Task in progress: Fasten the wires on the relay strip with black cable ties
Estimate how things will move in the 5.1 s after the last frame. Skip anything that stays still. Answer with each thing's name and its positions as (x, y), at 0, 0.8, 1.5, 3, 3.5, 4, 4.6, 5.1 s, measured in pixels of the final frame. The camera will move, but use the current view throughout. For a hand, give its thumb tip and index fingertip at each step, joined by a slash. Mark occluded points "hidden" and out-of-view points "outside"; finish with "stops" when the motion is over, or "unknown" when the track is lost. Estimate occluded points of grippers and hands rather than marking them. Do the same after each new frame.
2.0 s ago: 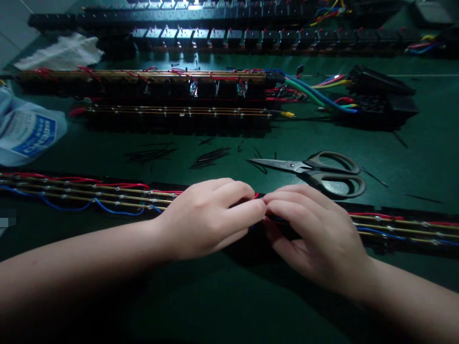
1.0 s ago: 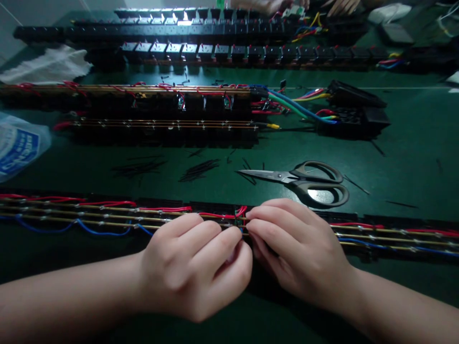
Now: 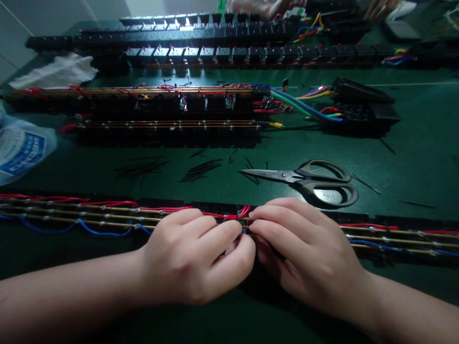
left hand: (238, 243)/(245, 240) (232, 236)/(241, 230) (234, 239)/(245, 233) (235, 276)/(249, 262) (240, 261)/(250, 254) (237, 257)/(247, 251) (231, 238)/(244, 238) (240, 204)/(237, 209)
right hand: (259, 239)/(251, 234) (260, 239)/(251, 232) (259, 239)/(250, 232) (263, 253)/(245, 237) (259, 252)/(246, 236) (260, 246)/(247, 229) (261, 243)/(246, 226) (260, 241)/(245, 228)

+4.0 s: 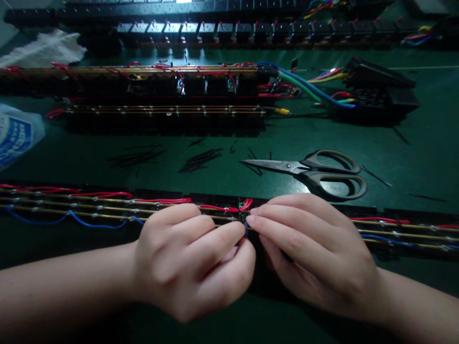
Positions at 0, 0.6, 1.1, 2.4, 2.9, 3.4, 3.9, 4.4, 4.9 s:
left hand: (238, 252)/(250, 245) (233, 232)/(246, 232) (242, 196)/(239, 201) (238, 190)/(236, 194) (238, 191)/(235, 194) (241, 191)/(236, 193) (243, 191)/(237, 192) (193, 149)/(196, 147) (192, 159)/(189, 162)
right hand: (263, 240)/(249, 223) (264, 236)/(249, 219) (263, 235)/(248, 221) (259, 237)/(243, 221) (261, 244)/(262, 241) (263, 236)/(263, 239) (264, 234)/(253, 228) stops

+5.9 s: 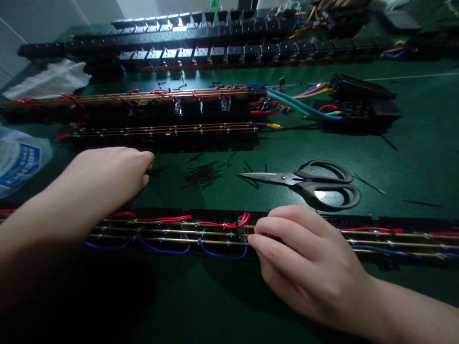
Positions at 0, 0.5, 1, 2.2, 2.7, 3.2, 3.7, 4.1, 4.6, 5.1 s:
black cable tie: hidden hidden hidden (184, 203) (256, 248) (262, 236) (269, 225) (280, 217) (283, 219) (284, 218)
left hand: (147, 173)/(142, 175) (149, 169)/(143, 177) (149, 167)/(145, 173) (197, 173)/(192, 171) (243, 227)/(245, 225) (232, 231)/(237, 235) (239, 246)/(249, 249) (244, 260)/(251, 247) (240, 255)/(256, 246) (243, 253)/(256, 244)
right hand: (262, 250)/(252, 244) (261, 250)/(251, 244) (261, 249)/(251, 244) (261, 250)/(250, 240) (270, 263)/(272, 270) (284, 236)/(290, 227) (281, 216)/(295, 210) (283, 212)/(296, 207) (285, 214)/(293, 212) (281, 215)/(283, 213)

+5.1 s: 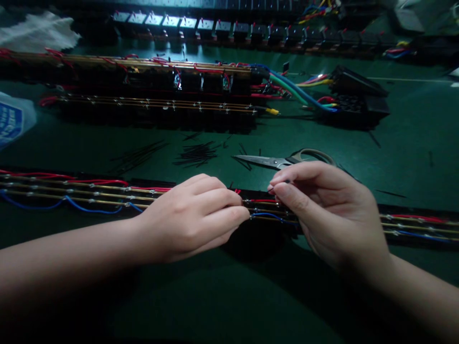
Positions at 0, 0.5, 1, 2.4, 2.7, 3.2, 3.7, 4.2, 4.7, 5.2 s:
left hand: (232, 222)/(245, 214) (232, 223)/(251, 212) (230, 219)/(241, 215) (230, 221)/(227, 227) (229, 222)/(230, 228) (227, 220)/(232, 227) stops
right hand: (271, 185)/(273, 183) (273, 188)/(264, 185) (266, 188)/(261, 185) (253, 212)/(239, 208) (254, 212)/(241, 208) (252, 211)/(241, 204) (253, 212)/(241, 205) (255, 212)/(242, 207) stops

